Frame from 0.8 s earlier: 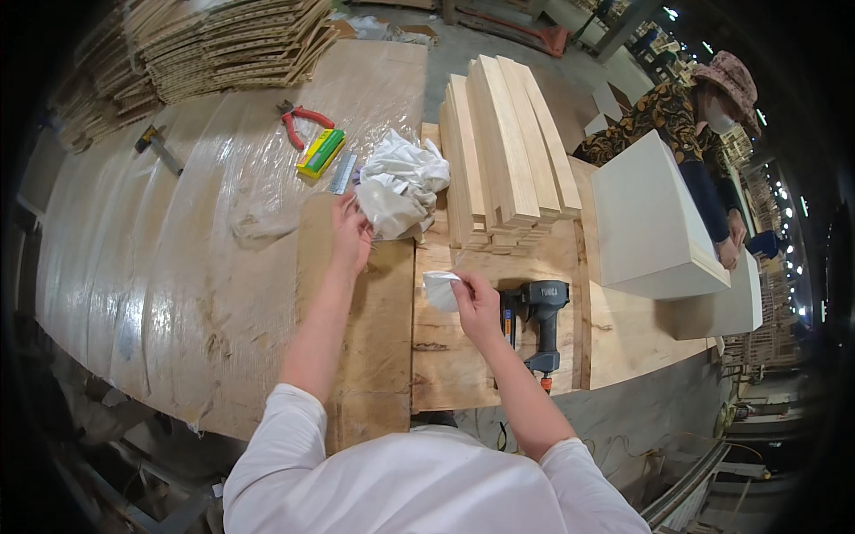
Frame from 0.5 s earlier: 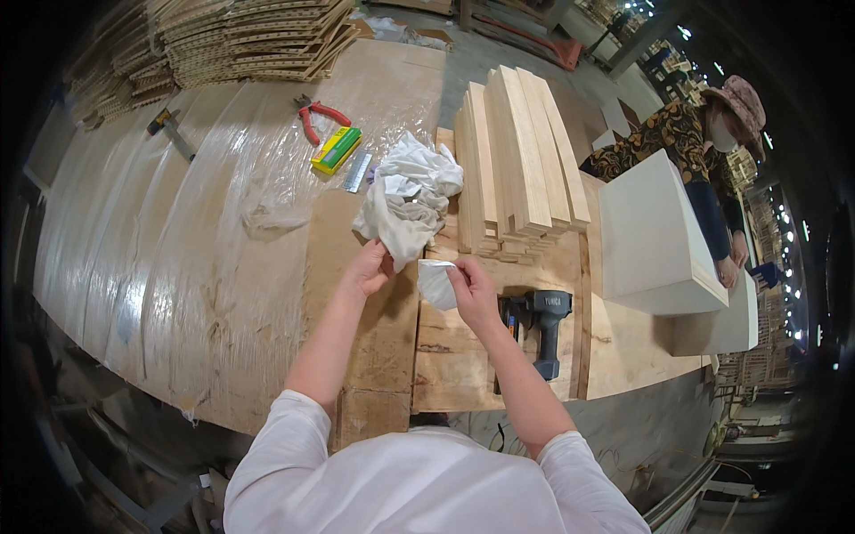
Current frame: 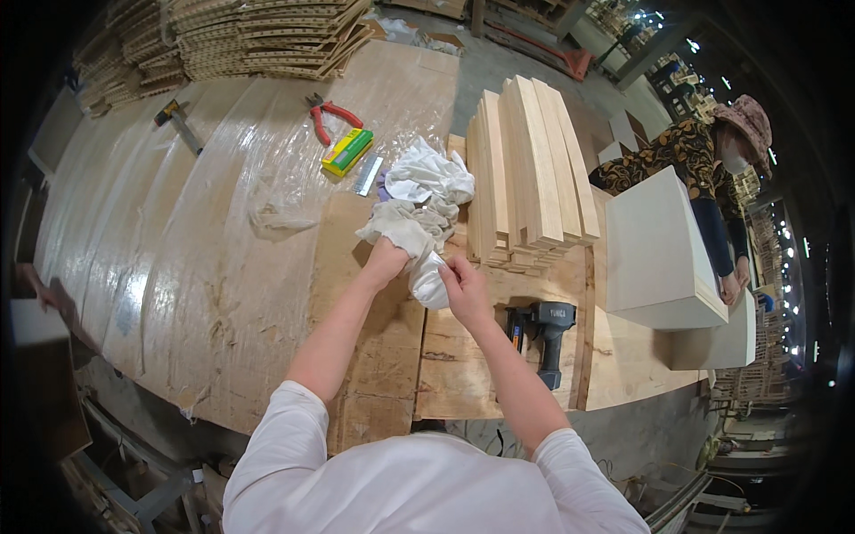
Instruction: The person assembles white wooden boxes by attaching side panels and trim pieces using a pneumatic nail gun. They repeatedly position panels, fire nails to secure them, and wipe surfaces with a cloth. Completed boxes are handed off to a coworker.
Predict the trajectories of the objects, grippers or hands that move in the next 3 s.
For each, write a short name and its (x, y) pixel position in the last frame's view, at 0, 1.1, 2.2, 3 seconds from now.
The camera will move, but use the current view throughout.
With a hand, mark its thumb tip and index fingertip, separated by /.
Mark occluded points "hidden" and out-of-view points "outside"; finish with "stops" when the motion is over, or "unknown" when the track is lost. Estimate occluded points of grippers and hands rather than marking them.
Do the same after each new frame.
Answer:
small white cloth: (429, 282) (429, 276) (425, 251) (425, 251)
crumpled beige rag: (405, 226) (423, 219) stops
open white wooden box: (48, 376) (48, 376) (115, 277) (317, 441)
pneumatic nail gun: (544, 336) (544, 336) (542, 343) (552, 390)
left hand: (419, 244)/(423, 231) (402, 238)/(404, 203) (150, 348)/(150, 347) (524, 451)/(514, 434)
right hand: (441, 267)/(446, 272) (450, 269)/(449, 268) (537, 365)/(547, 355) (548, 385)/(541, 384)

